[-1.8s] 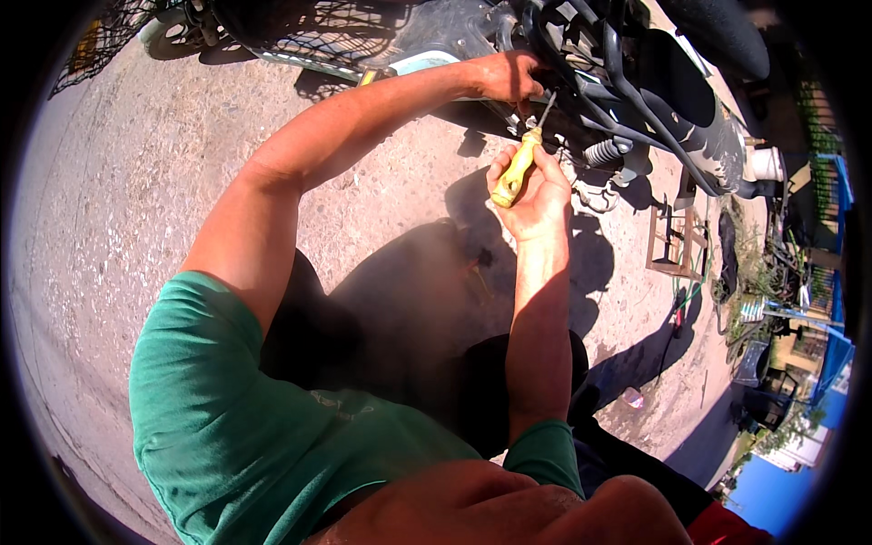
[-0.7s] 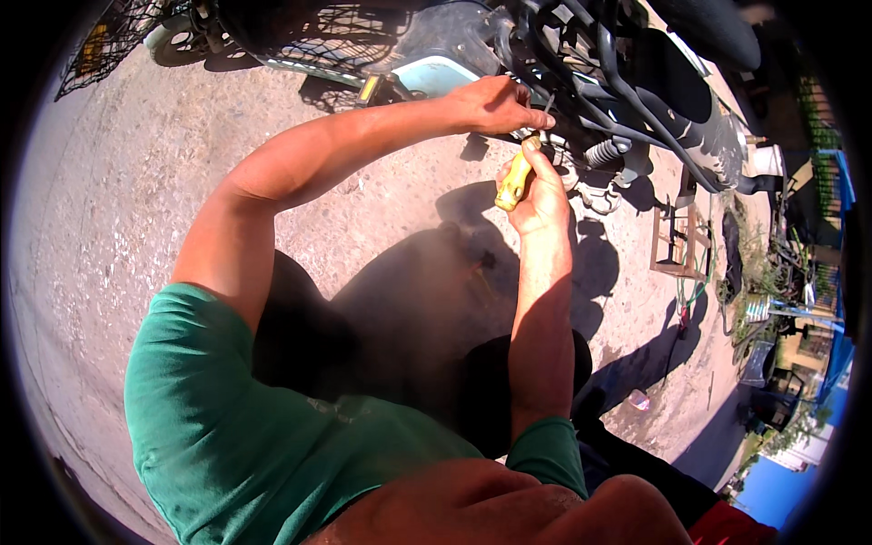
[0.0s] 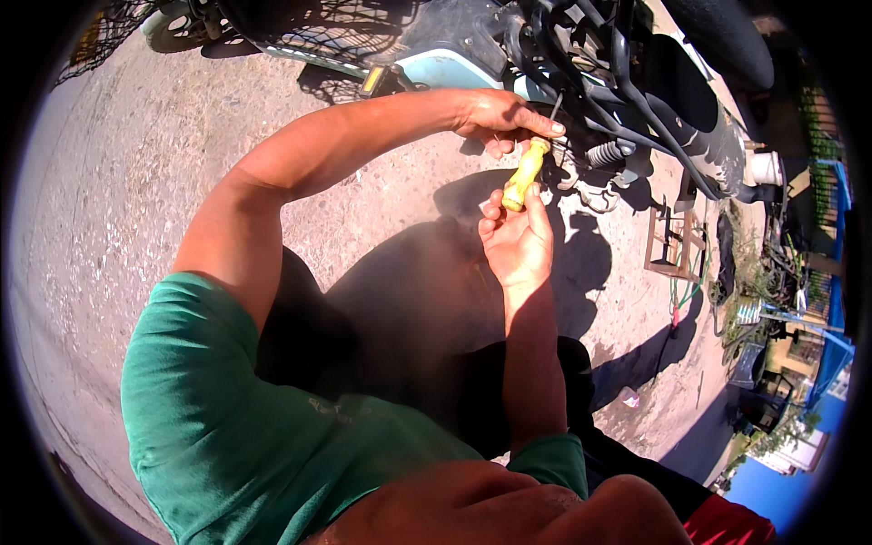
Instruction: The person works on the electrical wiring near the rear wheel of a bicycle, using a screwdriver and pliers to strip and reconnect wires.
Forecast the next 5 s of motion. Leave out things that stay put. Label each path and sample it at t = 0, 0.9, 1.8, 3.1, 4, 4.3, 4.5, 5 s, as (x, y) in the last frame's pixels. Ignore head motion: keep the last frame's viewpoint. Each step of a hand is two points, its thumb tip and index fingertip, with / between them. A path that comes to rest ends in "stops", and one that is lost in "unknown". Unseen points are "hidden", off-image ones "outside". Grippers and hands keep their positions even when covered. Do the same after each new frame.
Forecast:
yellow-handled screwdriver: (531, 161) (535, 166) (536, 163) (539, 163) (534, 162) (537, 164) (536, 165) (547, 176)
left hand: (562, 138)/(535, 150) (556, 151)/(538, 153) (557, 149)/(540, 152) (561, 146)/(547, 149) (553, 142)/(553, 148) (554, 149)/(545, 150) (553, 140)/(555, 146) (564, 96)/(549, 106)
right hand: (536, 187)/(510, 185) (536, 186)/(503, 183) (531, 187)/(514, 184) (546, 188)/(515, 181) (541, 185)/(516, 180) (535, 184)/(518, 183) (539, 185)/(521, 180) (543, 200)/(531, 194)

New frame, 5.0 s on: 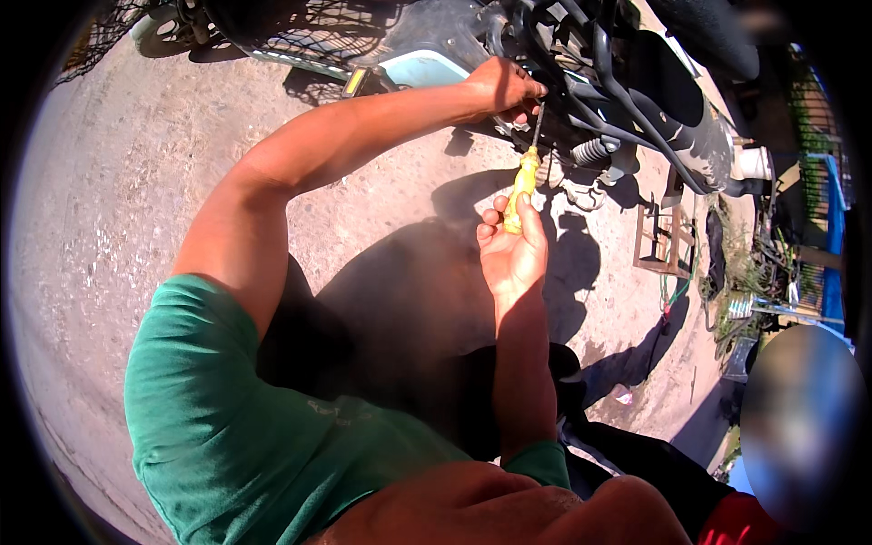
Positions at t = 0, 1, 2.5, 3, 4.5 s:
yellow-handled screwdriver: (527, 173) (521, 202) (394, 215) stops
electrical socket connector with wires: hidden hidden (519, 137) (519, 137) (545, 169)
left hand: (545, 94)/(531, 104) (544, 87)/(536, 103) (414, 154)/(409, 157) (461, 131)/(462, 134) (569, 132)/(560, 147)
right hand: (525, 198)/(513, 192) (525, 224)/(515, 224) (549, 121)/(532, 123) (562, 95)/(540, 99) (553, 174)/(534, 167)

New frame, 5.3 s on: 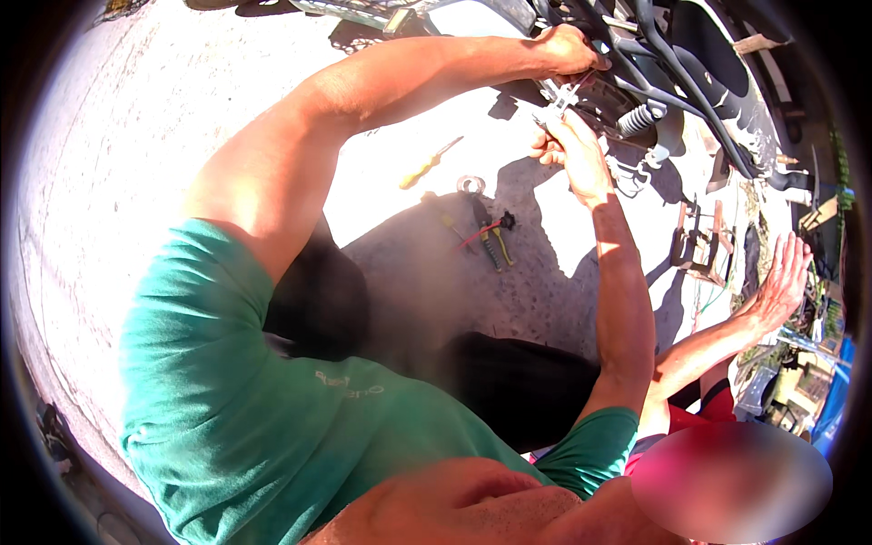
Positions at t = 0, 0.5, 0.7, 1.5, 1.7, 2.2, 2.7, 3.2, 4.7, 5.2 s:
electrical socket connector with wires: (553, 113) (556, 122) (560, 133) (582, 144) (579, 141) (571, 136) (571, 129) (553, 113) (601, 120) (614, 120)
left hand: (607, 67)/(594, 76) (596, 63)/(582, 55) (596, 67)/(587, 71) (596, 66)/(587, 73) (596, 72)/(592, 83) (592, 69)/(598, 79) (590, 70)/(590, 80) (585, 69)/(580, 75) (594, 124)/(617, 112) (631, 105)/(615, 116)
right hand: (553, 117)/(538, 122) (553, 123)/(547, 131) (556, 132)/(555, 141) (596, 80)/(585, 83) (605, 77)/(591, 78) (585, 81)/(574, 83) (595, 61)/(590, 61) (616, 71)/(613, 70) (609, 92)/(599, 88) (613, 103)/(598, 99)

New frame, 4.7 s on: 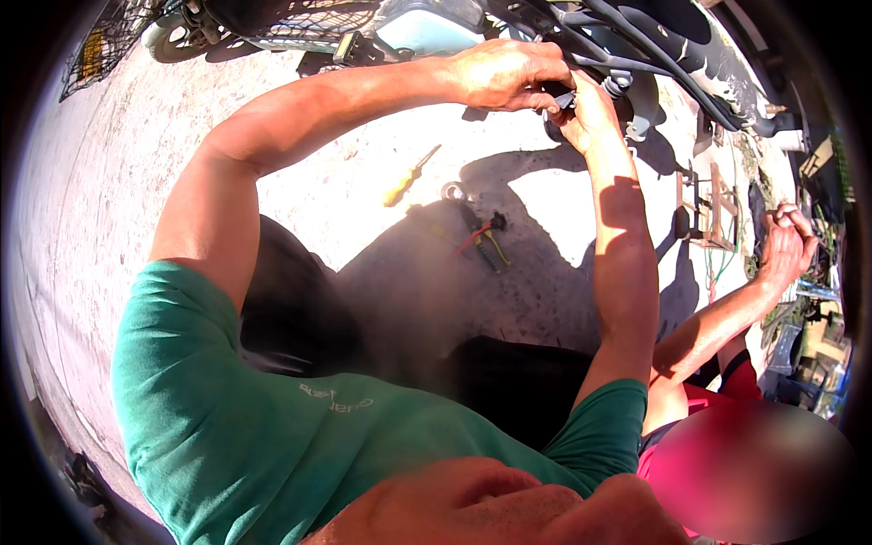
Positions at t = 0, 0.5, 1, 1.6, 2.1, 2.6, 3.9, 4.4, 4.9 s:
electrical socket connector with wires: (560, 98) (574, 95) (588, 93) (590, 94) (585, 91) (549, 119) stops
left hand: (550, 104)/(571, 85) (583, 75)/(571, 91) (593, 71)/(584, 93) (593, 76)/(592, 91) (583, 76)/(582, 92) (534, 78)/(528, 78) (537, 45)/(544, 62) (548, 67)/(547, 58) (549, 69)/(543, 73)
right hand: (563, 67)/(552, 66) (571, 78)/(554, 78) (579, 79)/(575, 98) (592, 77)/(584, 100) (585, 75)/(575, 89) (545, 94)/(539, 85) (548, 40)/(538, 42) (552, 50)/(557, 51) (551, 54)/(559, 52)

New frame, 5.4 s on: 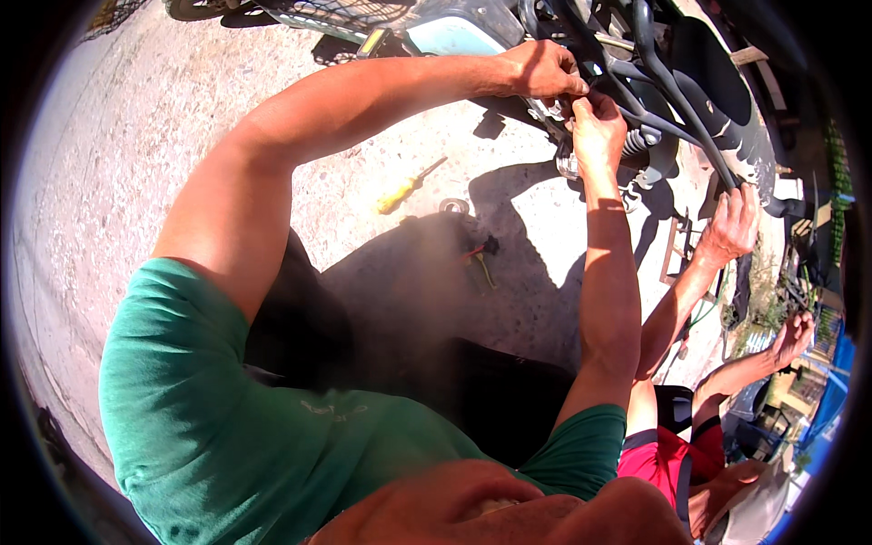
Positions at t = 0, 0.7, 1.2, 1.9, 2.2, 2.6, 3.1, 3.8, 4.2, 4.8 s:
electrical socket connector with wires: (567, 161) (587, 171) (564, 164) (558, 160) (563, 162) (570, 157) (571, 155) (572, 163) (572, 148) (570, 152)
left hand: (570, 92)/(574, 87) (569, 116)/(575, 118) (584, 91)/(581, 96) (580, 95)/(568, 93) (578, 103)/(579, 101) (575, 108)/(579, 107) (580, 76)/(581, 72) (578, 112)/(570, 120) (577, 94)/(577, 101) (579, 90)/(571, 90)
right hand: (576, 91)/(577, 94) (588, 106)/(586, 103) (570, 102)/(582, 90) (612, 93)/(604, 98) (564, 86)/(572, 88) (587, 91)/(581, 94) (584, 93)/(587, 97) (602, 96)/(590, 94) (591, 94)/(591, 96) (577, 110)/(582, 114)

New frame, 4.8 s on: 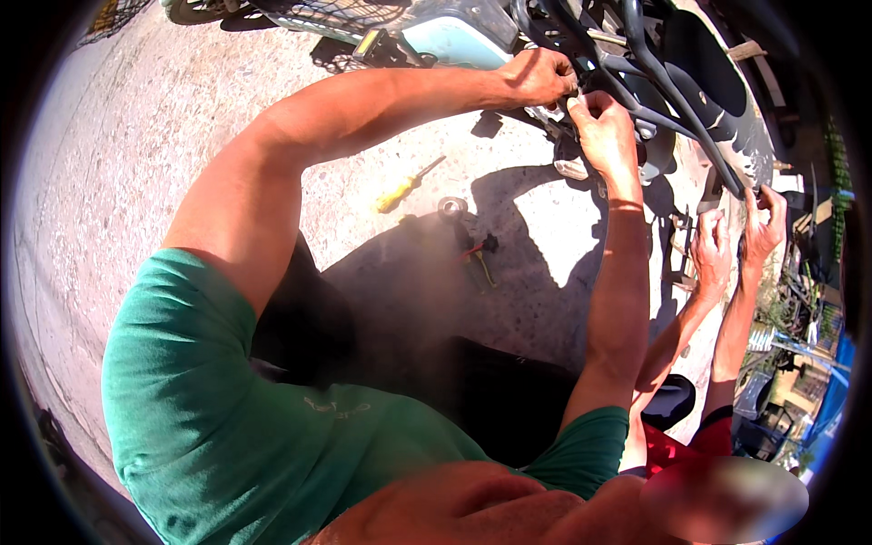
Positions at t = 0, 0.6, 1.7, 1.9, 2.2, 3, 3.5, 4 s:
electrical socket connector with wires: (567, 149) (570, 151) (529, 147) (545, 151) (553, 141) (549, 146) (537, 134) (532, 136)
right hand: (572, 107)/(579, 111) (585, 88)/(587, 85) (578, 100)/(571, 95) (579, 90)/(572, 89) (579, 94)/(583, 96) (550, 116)/(552, 122) (588, 72)/(583, 81) (594, 75)/(587, 76)

